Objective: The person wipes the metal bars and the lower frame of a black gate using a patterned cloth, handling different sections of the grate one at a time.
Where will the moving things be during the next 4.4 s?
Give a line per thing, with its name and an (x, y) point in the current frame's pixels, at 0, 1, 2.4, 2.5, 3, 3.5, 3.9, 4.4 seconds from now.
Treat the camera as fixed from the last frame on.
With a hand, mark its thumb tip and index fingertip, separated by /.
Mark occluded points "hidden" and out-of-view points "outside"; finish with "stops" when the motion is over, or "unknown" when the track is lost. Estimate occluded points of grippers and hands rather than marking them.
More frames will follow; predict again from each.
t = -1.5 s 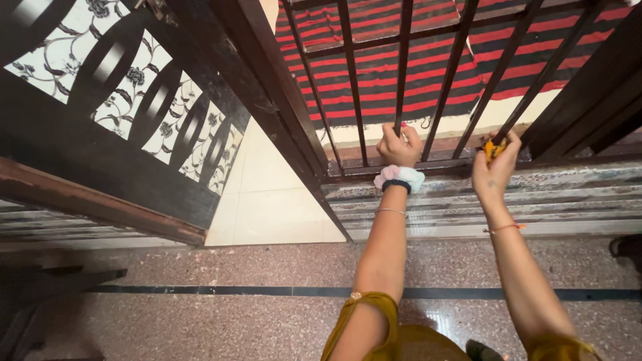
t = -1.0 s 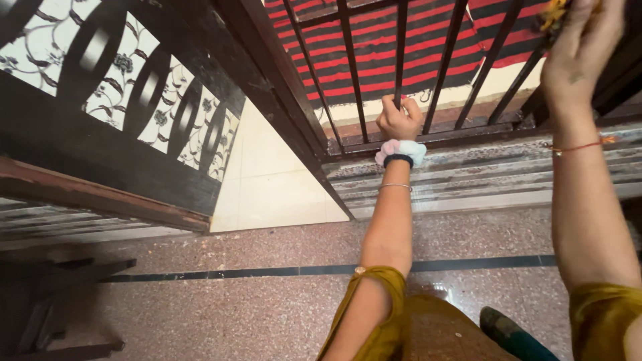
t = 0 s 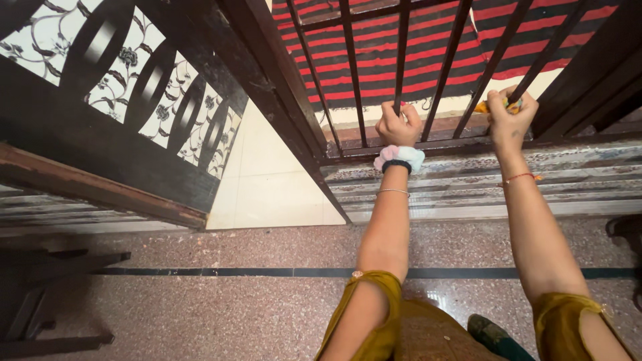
yellow patterned cloth: (498, 106) (489, 122) (493, 118) (490, 119) (492, 119) (501, 151) (448, 53) (427, 94)
right hand: (492, 92)/(497, 103) (478, 130)/(504, 108) (499, 129)/(492, 112) (500, 132)/(494, 108) (500, 126)/(498, 119) (502, 153)/(510, 133) (447, 67)/(482, 27) (429, 80)/(435, 79)

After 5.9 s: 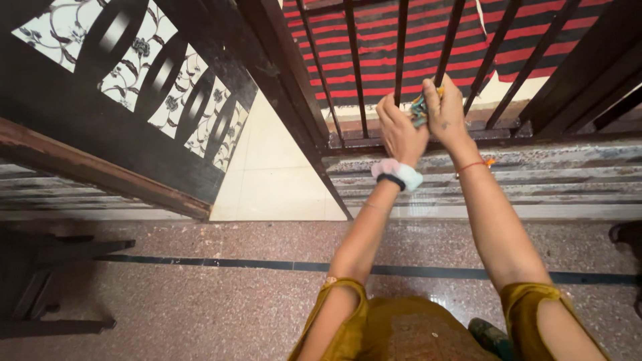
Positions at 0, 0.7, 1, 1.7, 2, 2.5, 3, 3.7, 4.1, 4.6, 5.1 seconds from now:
yellow patterned cloth: (421, 107) (457, 35) (465, 50) (450, 54) (449, 70) (464, 68) (439, 126) (437, 114) (438, 135) (412, 127) (446, 72)
left hand: (419, 115)/(393, 93) (462, 41)/(442, 10) (463, 37)/(447, 2) (451, 62)/(434, 29) (453, 74)/(432, 49) (463, 60)/(447, 36) (438, 120)/(431, 103) (437, 119)/(424, 93) (426, 145)/(418, 116) (404, 135)/(403, 113) (444, 88)/(432, 47)
right hand: (426, 82)/(429, 90) (526, 8)/(457, 3) (573, 18)/outside outside (532, 32)/(543, 18) (538, 44)/(528, 57) (537, 43)/(526, 58) (532, 47)/(522, 61) stops

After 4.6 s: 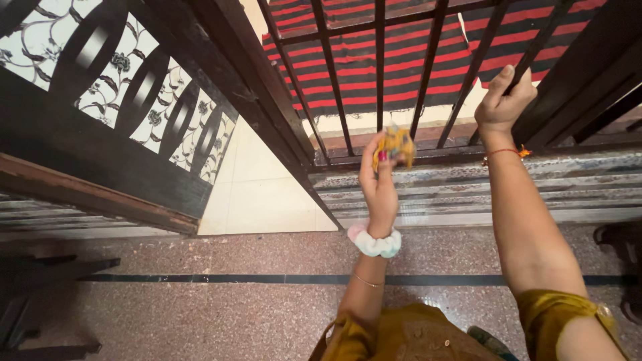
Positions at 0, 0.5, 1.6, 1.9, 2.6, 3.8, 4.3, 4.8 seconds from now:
yellow patterned cloth: (396, 147) (428, 95) (420, 147) (451, 76) (429, 84) (428, 87) (416, 114) (415, 126)
left hand: (389, 156)/(387, 134) (426, 110)/(413, 71) (421, 144)/(417, 128) (446, 55)/(438, 30) (447, 82)/(432, 68) (427, 77)/(437, 82) (423, 110)/(423, 111) (422, 121)/(416, 112)

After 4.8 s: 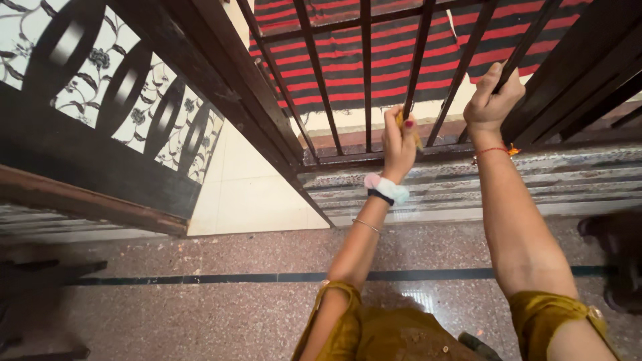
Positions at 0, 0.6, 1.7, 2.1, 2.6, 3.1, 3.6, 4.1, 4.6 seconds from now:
yellow patterned cloth: (405, 123) (412, 82) (420, 82) (408, 84) (402, 119) (419, 80) (412, 102) (406, 125) (404, 135)
left hand: (411, 119)/(406, 109) (420, 78)/(426, 84) (425, 77)/(423, 60) (420, 79)/(420, 78) (411, 116)/(409, 115) (442, 78)/(421, 58) (428, 92)/(416, 88) (420, 119)/(409, 112) (417, 128)/(408, 122)

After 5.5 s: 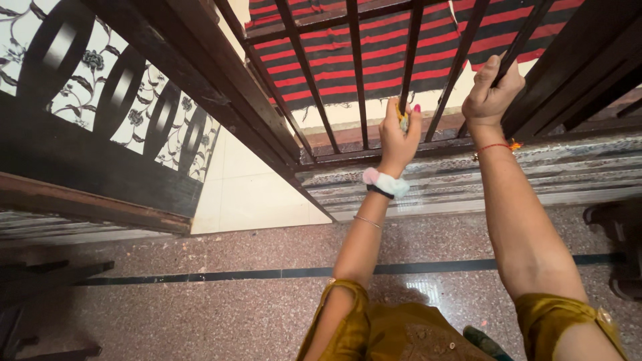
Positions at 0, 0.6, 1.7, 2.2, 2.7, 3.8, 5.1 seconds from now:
yellow patterned cloth: (403, 119) (401, 126) (401, 132) (404, 113) (406, 86) (412, 70) (404, 93)
left hand: (417, 108)/(409, 112) (417, 113)/(409, 113) (414, 122)/(407, 126) (424, 107)/(412, 102) (431, 67)/(415, 89) (446, 56)/(423, 55) (430, 82)/(412, 85)

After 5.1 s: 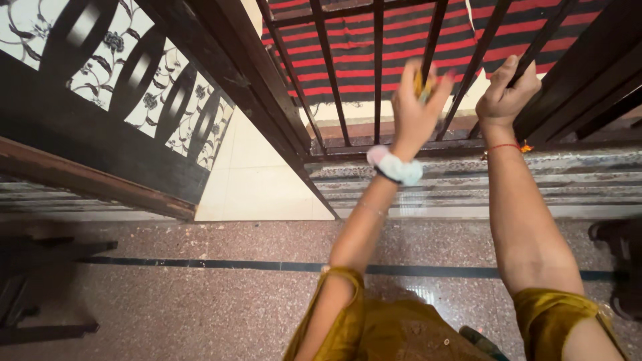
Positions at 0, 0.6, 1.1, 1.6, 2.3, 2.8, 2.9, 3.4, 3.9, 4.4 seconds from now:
yellow patterned cloth: (423, 87) (425, 67) (415, 115) (412, 127) (426, 66) (414, 121) (414, 128) (429, 75) (421, 91) (416, 127)
left hand: (450, 78)/(432, 79) (447, 45)/(433, 64) (426, 103)/(420, 115) (422, 112)/(414, 124) (450, 44)/(434, 66) (427, 105)/(418, 120) (423, 117)/(415, 124) (462, 77)/(433, 58) (444, 78)/(428, 90) (431, 120)/(416, 116)

